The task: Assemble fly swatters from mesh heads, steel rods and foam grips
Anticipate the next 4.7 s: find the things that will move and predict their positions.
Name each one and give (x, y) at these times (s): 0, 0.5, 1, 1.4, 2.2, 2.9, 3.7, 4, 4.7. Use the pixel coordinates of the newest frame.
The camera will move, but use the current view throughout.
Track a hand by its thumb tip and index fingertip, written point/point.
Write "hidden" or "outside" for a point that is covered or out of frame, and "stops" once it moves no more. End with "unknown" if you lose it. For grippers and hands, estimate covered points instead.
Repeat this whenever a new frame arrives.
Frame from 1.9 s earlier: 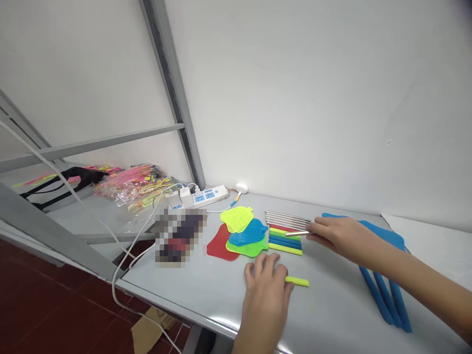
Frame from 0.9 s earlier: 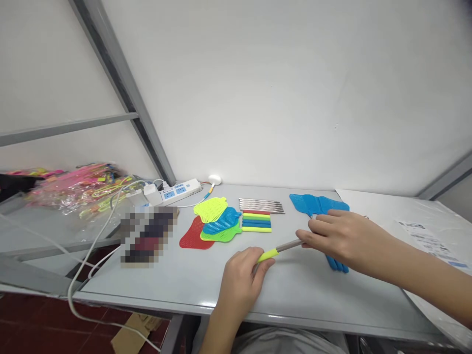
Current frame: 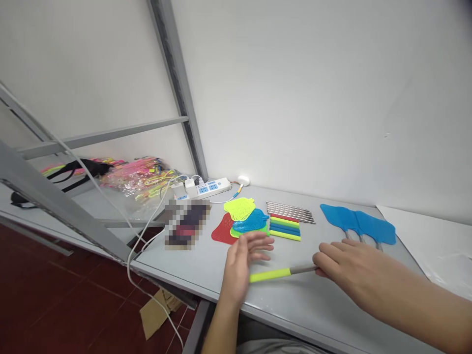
yellow foam grip: (270, 275) (272, 270) (249, 242) (224, 238) (247, 245) (285, 258) (284, 261) (286, 266) (285, 267)
telescopic steel rod: (302, 268) (296, 270) (257, 225) (228, 214) (258, 223) (304, 250) (308, 268) (312, 281) (312, 285)
yellow mesh swatter head: (240, 207) (240, 207) (240, 207) (237, 206) (276, 273) (317, 277) (363, 334) (363, 336) (361, 340)
left hand: (247, 235)/(268, 238) (241, 229)/(271, 245) (253, 243)/(254, 250) (229, 232)/(234, 238) (254, 243)/(254, 246) (289, 263)/(292, 260) (292, 264)/(295, 261) (305, 274)/(289, 275) (307, 276)/(288, 276)
right hand: (333, 266)/(331, 280) (315, 274)/(312, 283) (256, 224)/(249, 210) (230, 228)/(230, 209) (288, 312)/(276, 293) (316, 291)/(319, 270) (343, 274)/(353, 293) (339, 273)/(363, 299) (333, 275)/(350, 302)

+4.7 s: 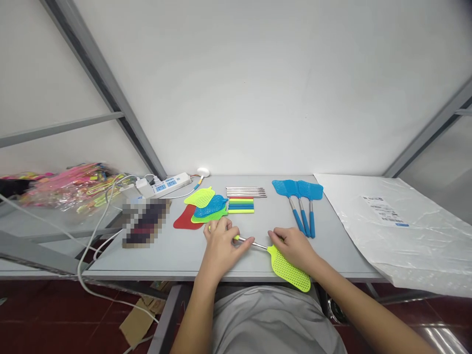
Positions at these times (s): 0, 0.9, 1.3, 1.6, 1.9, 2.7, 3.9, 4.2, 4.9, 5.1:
yellow foam grip: (235, 237) (222, 233) hidden hidden hidden hidden (201, 212) (184, 240) (107, 246) (144, 239)
telescopic steel rod: (256, 244) (254, 239) (257, 235) (245, 230) (251, 228) (261, 234) (270, 223) (262, 232) (268, 230) (279, 226)
yellow mesh swatter head: (289, 269) (290, 257) (284, 234) (265, 197) (269, 195) (282, 205) (371, 240) (356, 224) (453, 222) (445, 215)
left hand: (251, 238)/(238, 243) (253, 234)/(239, 242) (252, 238)/(243, 252) (244, 236)/(244, 250) (251, 234)/(252, 246) (261, 239)/(268, 234) (237, 240)/(234, 237) (214, 234)/(229, 229) (139, 237)/(156, 236) (169, 232)/(185, 226)
right hand: (271, 232)/(282, 248) (267, 222)/(276, 234) (257, 212)/(267, 222) (276, 189)/(284, 174) (266, 196)/(262, 188) (261, 234)/(254, 228) (295, 222)/(288, 223) (288, 225)/(283, 226) (385, 213)/(377, 215) (350, 214)/(335, 211)

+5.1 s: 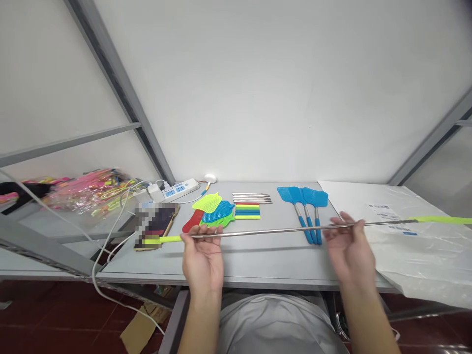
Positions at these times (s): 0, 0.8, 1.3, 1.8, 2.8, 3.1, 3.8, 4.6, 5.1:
yellow foam grip: (162, 240) (186, 238) (223, 235) (238, 242) (177, 240) (178, 244) (226, 232) (222, 247) (260, 252)
telescopic steel rod: (288, 230) (319, 231) (343, 227) (336, 236) (281, 230) (279, 237) (280, 227) (275, 240) (284, 245)
yellow mesh swatter head: (447, 219) outside outside (457, 227) (417, 219) (410, 226) (353, 219) (360, 229) (338, 230)
left hand: (182, 235)/(197, 229) (208, 232)/(223, 228) (207, 233)/(220, 229) (226, 238)/(236, 236) (150, 242)/(167, 234) (155, 246)/(173, 239) (215, 228)/(223, 228) (205, 226)/(208, 228) (251, 235)/(256, 239)
right hand: (356, 219)/(341, 217) (340, 224)/(320, 227) (332, 222)/(323, 229) (297, 231)/(290, 237) (379, 216)/(368, 220) (380, 223)/(368, 224) (330, 221)/(315, 220) (347, 226)/(348, 222) (323, 230)/(320, 232)

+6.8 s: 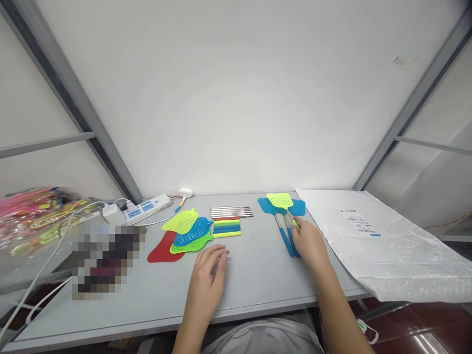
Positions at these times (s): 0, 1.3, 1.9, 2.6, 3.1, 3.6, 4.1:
yellow foam grip: (296, 224) (285, 227) (285, 228) (289, 238) (289, 238) (290, 234) (292, 232)
telescopic steel rod: (291, 216) (281, 218) (281, 218) (282, 219) stops
left hand: (229, 259)/(231, 254) (226, 258)/(230, 254) (226, 258)/(230, 254) (227, 258)/(231, 254) (257, 263)/(258, 263) (291, 264)/(292, 256) (292, 265)/(293, 255)
right hand: (298, 227)/(294, 219) (287, 226)/(284, 225) (287, 227)/(282, 225) (300, 231)/(295, 226) (307, 238)/(301, 235) (290, 240)/(291, 238) (291, 240)/(290, 238)

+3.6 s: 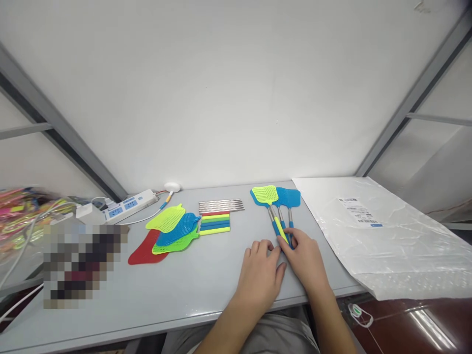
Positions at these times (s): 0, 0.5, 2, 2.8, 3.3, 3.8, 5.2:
yellow foam grip: (281, 230) (282, 229) (263, 233) stops
yellow foam grip: (215, 230) (215, 230) (217, 239) (228, 253) (220, 259) (195, 272) (161, 262)
telescopic steel rod: hidden hidden (218, 201) (214, 192) (237, 251) (215, 258) (155, 243)
left hand: (282, 263)/(283, 254) (283, 265)/(284, 253) (218, 254)/(217, 239) (219, 256)/(222, 255) (208, 262)/(214, 270) (196, 269)/(197, 278) (146, 263)/(158, 271)
right hand: (281, 236)/(283, 233) (282, 236)/(282, 234) (215, 201)/(217, 203) (221, 193)/(222, 193) (250, 252)/(245, 248) (220, 255)/(228, 258) (164, 225)/(167, 210)

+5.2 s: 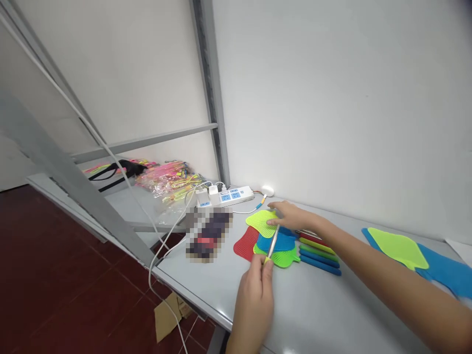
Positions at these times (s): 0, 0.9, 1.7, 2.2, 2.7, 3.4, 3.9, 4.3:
yellow foam grip: (267, 261) hidden (380, 285) (345, 268) (321, 256) (320, 253) stops
telescopic steel rod: (273, 242) (301, 257) (423, 285) (354, 239) (349, 254) (347, 255) (342, 250) (343, 244)
yellow mesh swatter head: (263, 221) (343, 202) outside outside (431, 247) (442, 242) (437, 239) (419, 230)
left hand: (268, 260)/(272, 273) (294, 272)/(300, 291) (382, 277)/(386, 298) (337, 251)/(341, 260) (323, 261)/(331, 255) (322, 259)/(330, 252) stops
right hand: (268, 223)/(267, 207) (354, 196)/(345, 199) outside unknown

